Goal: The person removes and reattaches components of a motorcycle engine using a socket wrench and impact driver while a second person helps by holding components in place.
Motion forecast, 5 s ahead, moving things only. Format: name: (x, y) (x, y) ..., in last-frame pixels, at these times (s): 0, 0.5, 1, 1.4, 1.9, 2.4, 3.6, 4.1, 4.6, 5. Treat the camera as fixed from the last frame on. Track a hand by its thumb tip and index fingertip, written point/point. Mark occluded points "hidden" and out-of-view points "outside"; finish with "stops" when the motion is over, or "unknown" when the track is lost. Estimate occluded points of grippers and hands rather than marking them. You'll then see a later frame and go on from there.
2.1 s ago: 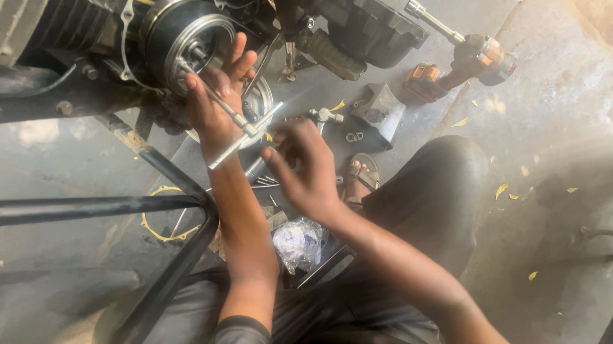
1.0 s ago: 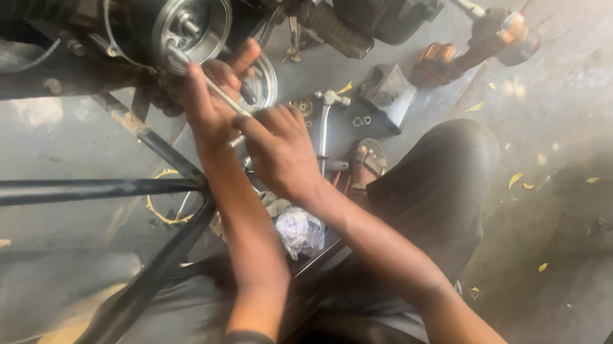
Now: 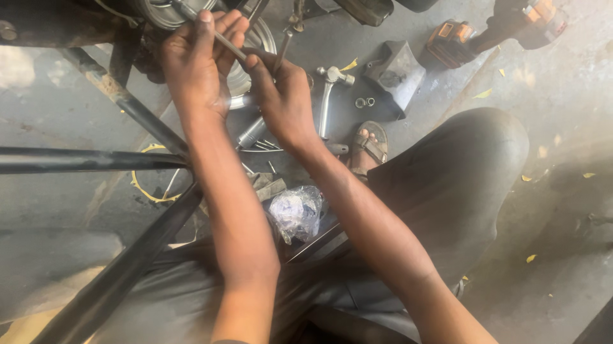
steel T-handle socket wrench: (233, 49) (232, 46) (221, 43) (225, 37) (228, 42) (225, 43) (220, 45) (227, 45) (233, 44) (233, 40)
right hand: (252, 60)/(243, 57) (252, 50)/(236, 62) (251, 83)/(238, 38) (242, 54)/(232, 49) (246, 47)/(224, 56) (241, 52)/(219, 56) (242, 81)/(238, 40) (256, 78)/(255, 55) (265, 66)/(260, 67) (248, 52)/(238, 55)

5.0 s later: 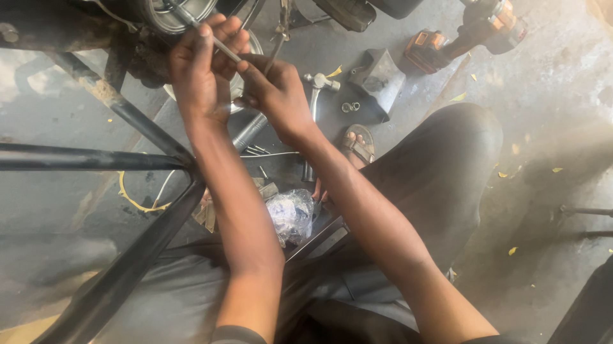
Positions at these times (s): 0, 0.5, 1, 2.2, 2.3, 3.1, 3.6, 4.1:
steel T-handle socket wrench: (226, 51) (241, 60) (247, 32) (228, 20) (229, 22) (221, 25) (224, 25) (212, 21)
left hand: (203, 28)/(218, 20) (220, 26)/(226, 18) outside outside outside outside outside/(222, 3) (311, 48)/(295, 17)
right hand: (242, 63)/(231, 66) (265, 69)/(252, 74) (266, 42)/(254, 49) (249, 29)/(242, 39) (248, 27)/(242, 39) (241, 40)/(233, 38) (235, 41)/(231, 46) (234, 68)/(240, 55)

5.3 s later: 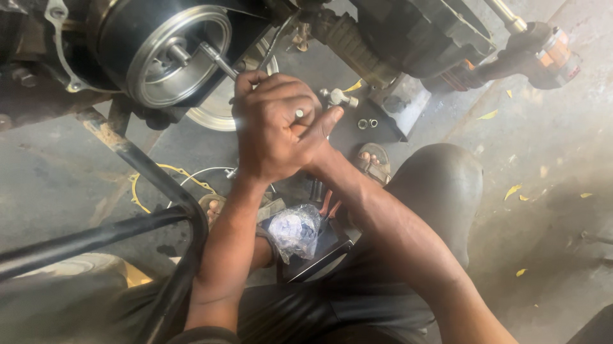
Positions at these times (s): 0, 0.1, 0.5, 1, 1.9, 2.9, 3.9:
steel T-handle socket wrench: (232, 73) (233, 74) (234, 74) (267, 71) (218, 77) (188, 57) (192, 71)
left hand: (338, 111)/(306, 131) (333, 106)/(308, 126) (324, 105)/(311, 119) (333, 133)/(319, 130) (251, 124)/(275, 109) (240, 119)/(229, 66) (248, 81)/(240, 64)
right hand: (278, 119)/(264, 104) (276, 123)/(262, 109) (271, 132)/(257, 114) (226, 140)/(221, 110) (238, 109)/(218, 79) (252, 84)/(233, 107) (240, 116)/(233, 142)

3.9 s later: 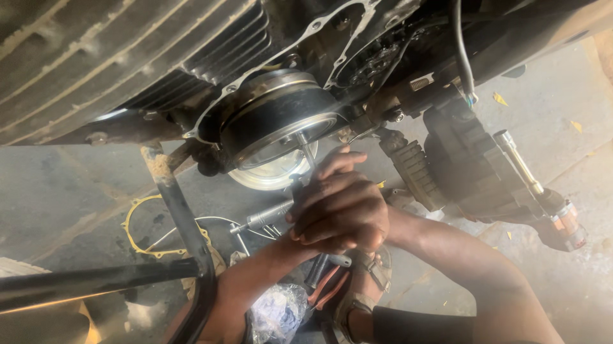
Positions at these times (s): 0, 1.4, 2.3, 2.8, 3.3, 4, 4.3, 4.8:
steel T-handle socket wrench: (312, 162) (309, 163) (308, 163) (330, 212) (356, 209) (344, 195) (351, 192) (348, 199)
left hand: (358, 193)/(356, 176) (344, 201)/(338, 190) (331, 209)/(323, 200) (329, 206)/(326, 189) (332, 219)/(347, 203) (351, 198)/(358, 201) (352, 190)/(360, 194) (346, 191)/(356, 196)
right hand: (357, 239)/(313, 236) (352, 226)/(346, 251) (262, 262)/(291, 242) (351, 251)/(342, 255) (369, 238)/(379, 226) (358, 249)/(360, 235) (376, 246)/(378, 233) (367, 254)/(368, 238)

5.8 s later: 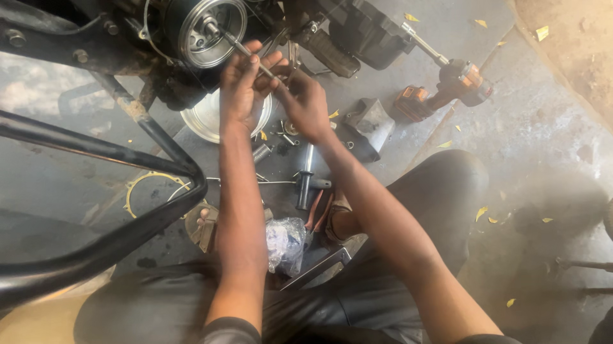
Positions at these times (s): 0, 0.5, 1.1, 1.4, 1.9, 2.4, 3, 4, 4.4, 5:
steel T-handle socket wrench: (259, 65) (269, 72) (260, 44) (259, 37) (257, 37) (252, 39) (263, 53) (234, 74) (234, 81) (229, 81)
left hand: (255, 58)/(259, 51) (258, 54)/(261, 49) (240, 13)/(250, 10) (239, 10)/(250, 6) (236, 12)/(245, 10) (235, 12)/(246, 13) (250, 32)/(248, 25) (218, 53)/(226, 55) (219, 57)/(225, 57) (217, 58)/(225, 59)
right hand: (275, 83)/(277, 76) (288, 84)/(285, 80) (276, 58)/(270, 63) (277, 48)/(271, 57) (274, 42)/(272, 54) (266, 56)/(266, 46) (273, 73)/(272, 61) (248, 78)/(239, 90) (251, 84)/(239, 89) (245, 87)/(235, 91)

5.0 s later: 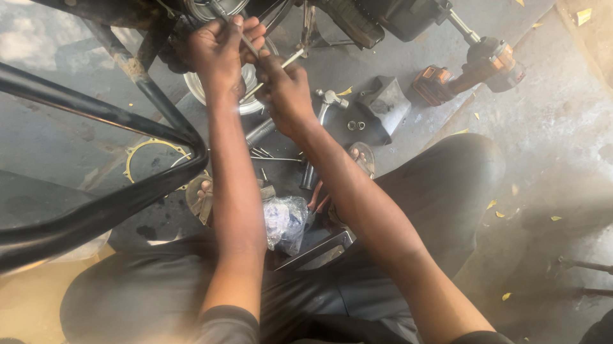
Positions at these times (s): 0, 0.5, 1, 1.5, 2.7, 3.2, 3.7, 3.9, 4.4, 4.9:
steel T-handle socket wrench: (249, 45) (248, 46) (253, 51) (254, 51) (248, 67) (276, 47) (279, 50) (282, 56) (291, 129) hidden
left hand: (238, 17)/(246, 18) (241, 24)/(261, 35) (244, 27)/(264, 35) (245, 26)/(263, 30) (219, 24)/(223, 23) (263, 25)/(256, 42) (272, 24)/(273, 33) (284, 35)/(287, 40) (297, 137)/(285, 132) (295, 215)/(285, 194)
right hand: (266, 53)/(254, 57) (275, 75)/(279, 64) (273, 75)/(295, 52) (257, 71)/(263, 40) (270, 84)/(260, 70) (291, 57)/(279, 47) (293, 60)/(277, 51) (292, 78)/(275, 70) (309, 132)/(299, 135) (279, 182)/(282, 187)

